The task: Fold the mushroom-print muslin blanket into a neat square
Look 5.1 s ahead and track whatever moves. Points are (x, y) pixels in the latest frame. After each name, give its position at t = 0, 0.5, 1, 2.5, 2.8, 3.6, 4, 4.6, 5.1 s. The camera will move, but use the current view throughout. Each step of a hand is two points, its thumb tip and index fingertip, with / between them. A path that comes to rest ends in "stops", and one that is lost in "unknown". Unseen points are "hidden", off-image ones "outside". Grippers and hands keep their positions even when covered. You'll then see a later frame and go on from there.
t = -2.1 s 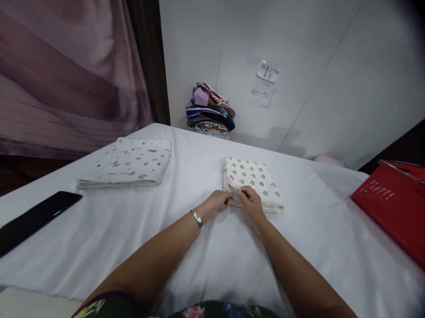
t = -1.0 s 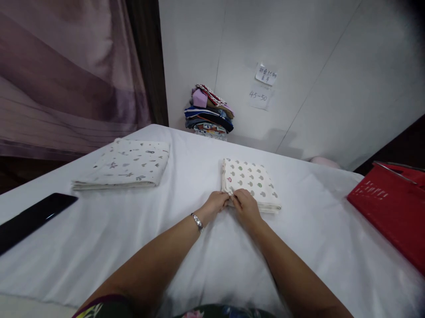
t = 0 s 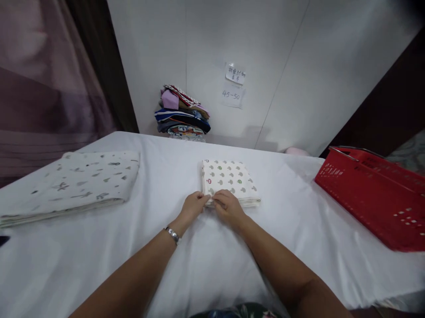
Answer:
white mushroom-print muslin blanket: (228, 182) (229, 182) (228, 183) (237, 188) (238, 187) (235, 186) stops
left hand: (210, 196)/(205, 203) (207, 197)/(205, 204) (205, 198)/(202, 199) (202, 177)/(203, 168) (203, 174)/(209, 172) (199, 178)/(204, 170) (200, 177)/(205, 171) (197, 179)/(198, 180) (203, 180)/(203, 184)
right hand: (218, 202)/(211, 200) (257, 189)/(258, 195) (253, 194)/(255, 197) (227, 219)/(221, 202) (227, 221)/(220, 205) (226, 220)/(219, 207) (207, 189)/(205, 175) (214, 182)/(209, 175) (215, 182)/(209, 175)

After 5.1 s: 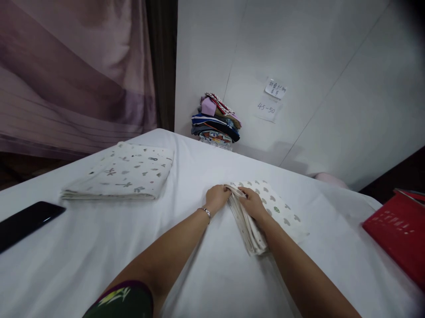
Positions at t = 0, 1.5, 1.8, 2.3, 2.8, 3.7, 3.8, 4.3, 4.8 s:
left hand: (230, 192)/(228, 196) (230, 192)/(230, 192) (231, 188)/(227, 184) stops
right hand: (243, 198)/(237, 188) (260, 187)/(264, 182) (260, 187)/(264, 182) (260, 186)/(264, 182) (260, 187)/(263, 182) (259, 187)/(262, 182) (260, 187)/(262, 182) (237, 204)/(234, 193) (239, 239)/(236, 212)

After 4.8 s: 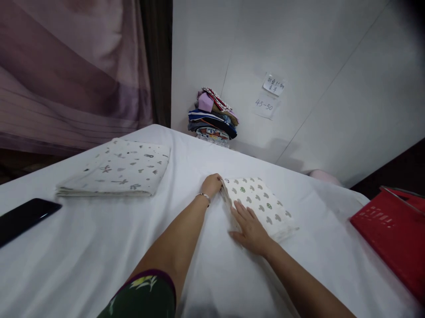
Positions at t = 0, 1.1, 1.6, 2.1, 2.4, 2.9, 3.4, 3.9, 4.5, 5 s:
left hand: (221, 184)/(222, 183) (222, 188)/(221, 185) (226, 204)/(231, 204) (227, 208)/(232, 208) (225, 202)/(229, 200) (226, 197)/(226, 196) (225, 203)/(230, 202) (225, 203)/(229, 201) (227, 209)/(235, 202) (227, 210)/(232, 206)
right hand: (232, 234)/(230, 209) (247, 249)/(242, 231) (254, 242)/(251, 226) (252, 247)/(251, 228) (252, 247)/(251, 228) (247, 248)/(243, 229) (248, 247)/(244, 228) (250, 247)/(246, 228) (250, 247)/(249, 227) (251, 246)/(249, 228)

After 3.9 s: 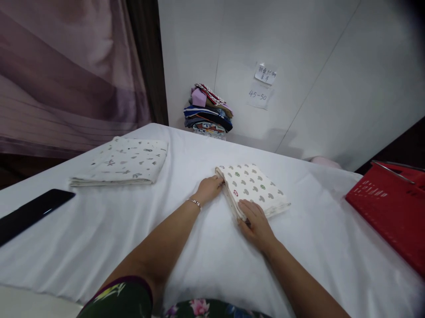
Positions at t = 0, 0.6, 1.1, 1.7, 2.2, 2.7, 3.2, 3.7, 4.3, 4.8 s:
left hand: (220, 186)/(223, 184) (221, 191)/(229, 185) (222, 192)/(227, 189) (223, 189)/(225, 191) (230, 179)/(222, 192) (230, 183)/(225, 191) stops
right hand: (242, 220)/(237, 204) (241, 220)/(240, 203) (243, 219)/(241, 204) (249, 209)/(245, 198) (264, 191)/(264, 184) (232, 171)/(232, 163) (225, 172)/(226, 166) (218, 171)/(216, 166) (245, 176)/(244, 168) (263, 183)/(268, 177)

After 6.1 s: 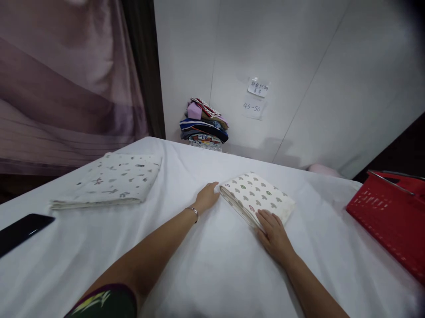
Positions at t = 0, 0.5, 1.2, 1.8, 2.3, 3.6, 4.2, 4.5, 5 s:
white mushroom-print muslin blanket: (256, 199) (256, 197) (248, 201) (250, 203) (245, 200) stops
left hand: (219, 195)/(218, 184) (223, 187)/(227, 182) (221, 198)/(227, 189) (242, 204)/(239, 194) (264, 216)/(264, 204) (264, 216)/(267, 206) (265, 216)/(267, 206) (265, 216)/(267, 207) (270, 214)/(269, 208)
right hand: (258, 229)/(255, 215) (259, 231)/(255, 213) (258, 241)/(249, 221) (279, 219)/(273, 215) (280, 216)/(279, 219) (274, 212)/(275, 216) (276, 214)/(277, 218) (275, 213)/(276, 216) (275, 209)/(278, 212)

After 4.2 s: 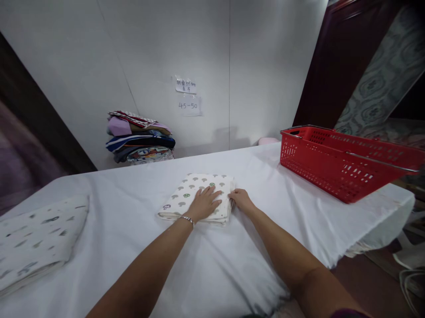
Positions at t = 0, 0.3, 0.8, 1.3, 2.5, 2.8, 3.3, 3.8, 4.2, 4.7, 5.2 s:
left hand: (220, 201)/(221, 192) (220, 201)/(221, 192) (223, 197)/(222, 192) (230, 192)/(226, 192) (226, 191)/(226, 194) (224, 191)/(226, 194) (226, 191)/(228, 195) (226, 190)/(228, 195) (227, 190)/(228, 194) (228, 190)/(230, 195) (223, 194)/(230, 193)
right hand: (229, 195)/(231, 198) (228, 194)/(230, 196) (228, 191)/(231, 192) (230, 184)/(232, 188) (231, 186)/(232, 189) (231, 186)/(232, 188) (231, 186)/(233, 189) (230, 185)/(233, 190) (230, 184)/(234, 190) (229, 186)/(235, 191) (227, 188)/(235, 194)

